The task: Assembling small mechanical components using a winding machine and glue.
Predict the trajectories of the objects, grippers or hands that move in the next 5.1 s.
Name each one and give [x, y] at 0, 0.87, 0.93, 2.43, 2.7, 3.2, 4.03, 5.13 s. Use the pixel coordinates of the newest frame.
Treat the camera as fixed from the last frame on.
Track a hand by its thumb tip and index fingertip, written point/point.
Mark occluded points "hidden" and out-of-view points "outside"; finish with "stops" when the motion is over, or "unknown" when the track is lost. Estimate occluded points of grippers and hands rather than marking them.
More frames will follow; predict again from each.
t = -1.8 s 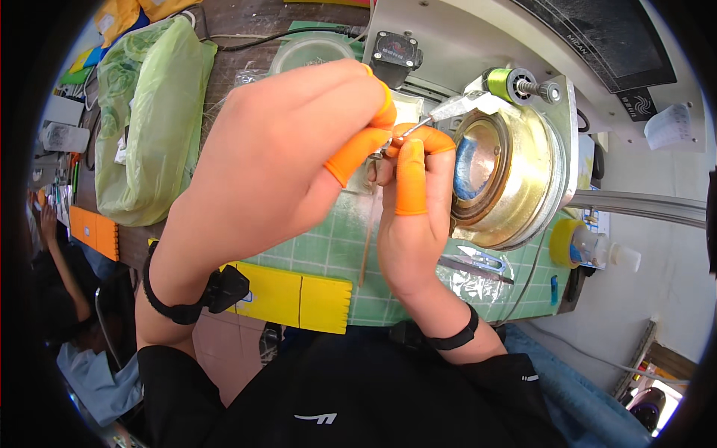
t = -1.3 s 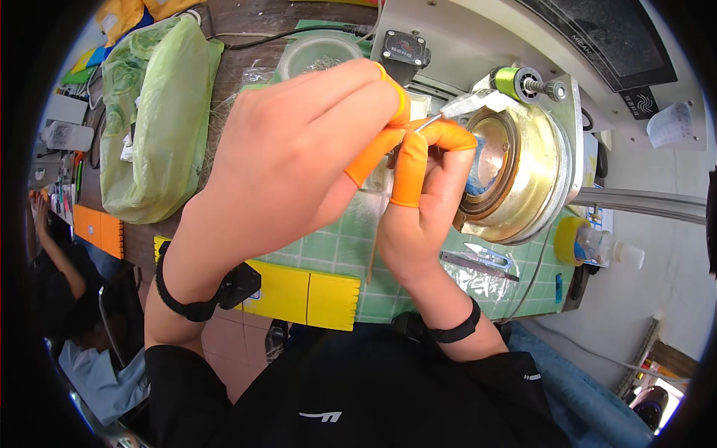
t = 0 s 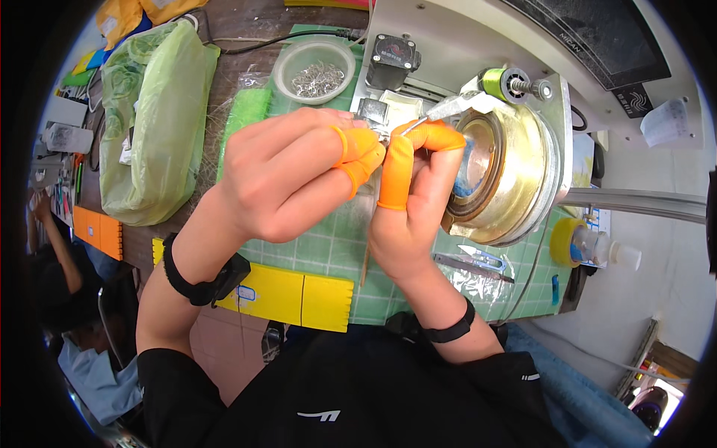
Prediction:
left hand: [332, 174]/[343, 153] [276, 178]/[285, 131] [275, 201]/[284, 155] [496, 394]/[552, 348] [494, 429]/[563, 368] [342, 291]/[353, 281] [436, 152]/[458, 134] [293, 138]/[306, 115]
right hand: [389, 146]/[401, 139] [369, 193]/[356, 180] [357, 202]/[344, 203] [585, 332]/[598, 326] [490, 336]/[494, 322] [480, 353]/[499, 326] [492, 160]/[491, 140] [567, 208]/[580, 200]

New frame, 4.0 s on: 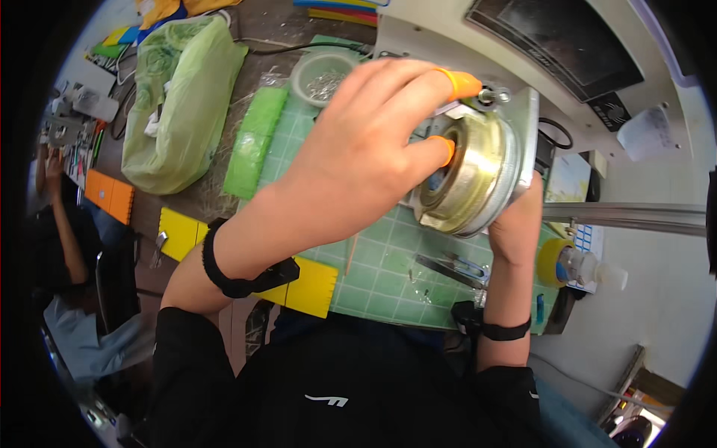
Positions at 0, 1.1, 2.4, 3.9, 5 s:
left hand: [410, 163]/[428, 148] [298, 142]/[311, 124] [241, 150]/[249, 131] [371, 134]/[395, 125] [333, 280]/[339, 265]
right hand: [467, 176]/[466, 158] [541, 226]/[554, 218] [559, 267]/[560, 256] [376, 143]/[378, 131] [380, 160]/[384, 148]

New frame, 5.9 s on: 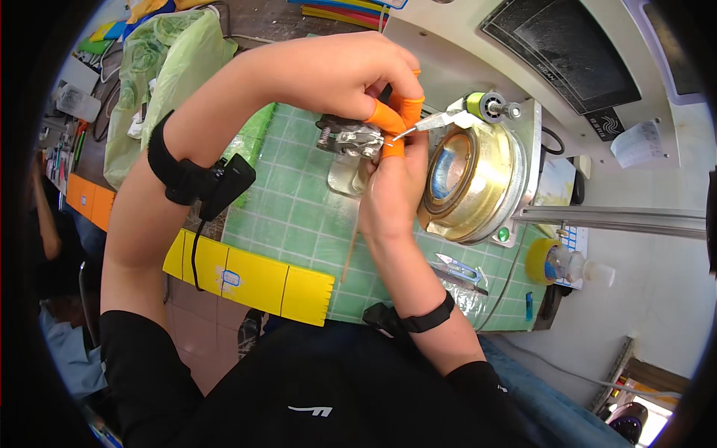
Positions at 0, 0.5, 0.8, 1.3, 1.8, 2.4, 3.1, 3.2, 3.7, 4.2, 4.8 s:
wooden stick with white swab tip: [352, 241] [352, 241] [370, 208] [421, 240] [373, 222] [369, 237] stops
left hand: [387, 128]/[397, 119] [343, 276]/[349, 267] [353, 268]/[354, 258] [352, 260]/[353, 252] [352, 268]/[351, 261] [307, 220]/[314, 206] [293, 99]/[303, 89] [292, 99]/[302, 88] [292, 103]/[302, 91] [240, 87]/[257, 63] [228, 82]/[251, 61]
right hand: [395, 118]/[392, 112] [371, 281]/[363, 262] [368, 252]/[361, 233] [415, 304]/[419, 274] [367, 293]/[382, 242] [528, 278]/[537, 251] [516, 268]/[521, 258] [515, 268]/[519, 257] [516, 269]/[522, 257] [554, 392]/[562, 377] outside

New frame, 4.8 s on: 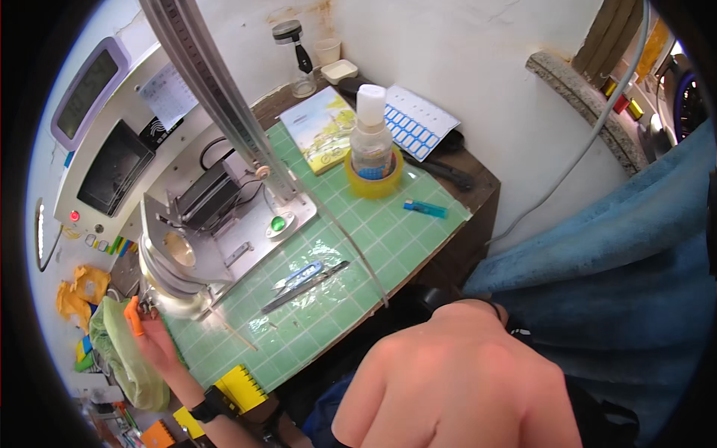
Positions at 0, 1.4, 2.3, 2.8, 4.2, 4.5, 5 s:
left hand: [132, 320]/[129, 303] [145, 309]/[142, 298] [146, 302]/[144, 293] [147, 300]/[144, 291] [150, 286]/[152, 280] [148, 286]/[150, 281] [144, 302]/[143, 288]
right hand: outside/[491, 440] [617, 119]/[605, 144] [588, 101]/[584, 125] [584, 101]/[577, 115] unknown

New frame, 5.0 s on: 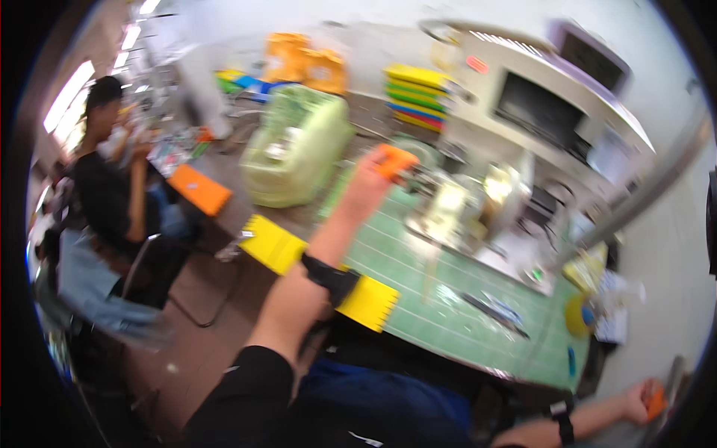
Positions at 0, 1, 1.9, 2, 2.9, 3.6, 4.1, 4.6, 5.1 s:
blue thread snips: [502, 309] [502, 309] [457, 319] [442, 305] [454, 214] [449, 284] [489, 323] [509, 312] [516, 319]
left hand: [395, 162]/[406, 156] [418, 175]/[428, 166] [440, 176]/[441, 180] [438, 175]/[440, 179] [435, 178]/[438, 179] [442, 174]/[447, 172] [345, 181]/[355, 174] [336, 205]/[349, 188] [291, 212]/[303, 194]

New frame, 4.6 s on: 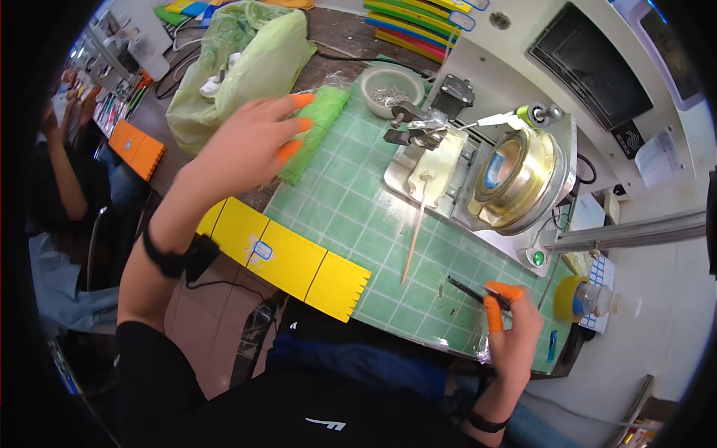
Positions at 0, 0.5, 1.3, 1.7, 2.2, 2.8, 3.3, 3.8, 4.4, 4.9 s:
left hand: [283, 151]/[302, 128] [206, 191]/[221, 159] [145, 216]/[143, 191] [183, 170]/[175, 147] [396, 148]/[431, 106] [429, 132]/[425, 128] [446, 133]/[442, 118] [408, 168]/[415, 152] [440, 159]/[447, 146] [438, 163]/[442, 150]
right hand: [488, 302]/[493, 288] [496, 306]/[505, 285] [455, 306]/[460, 289] [421, 271]/[423, 241] [454, 150]/[446, 142] [473, 145]/[470, 124] [462, 148]/[461, 139] [413, 183]/[404, 172] [627, 325]/[639, 310] [697, 252]/[666, 189]

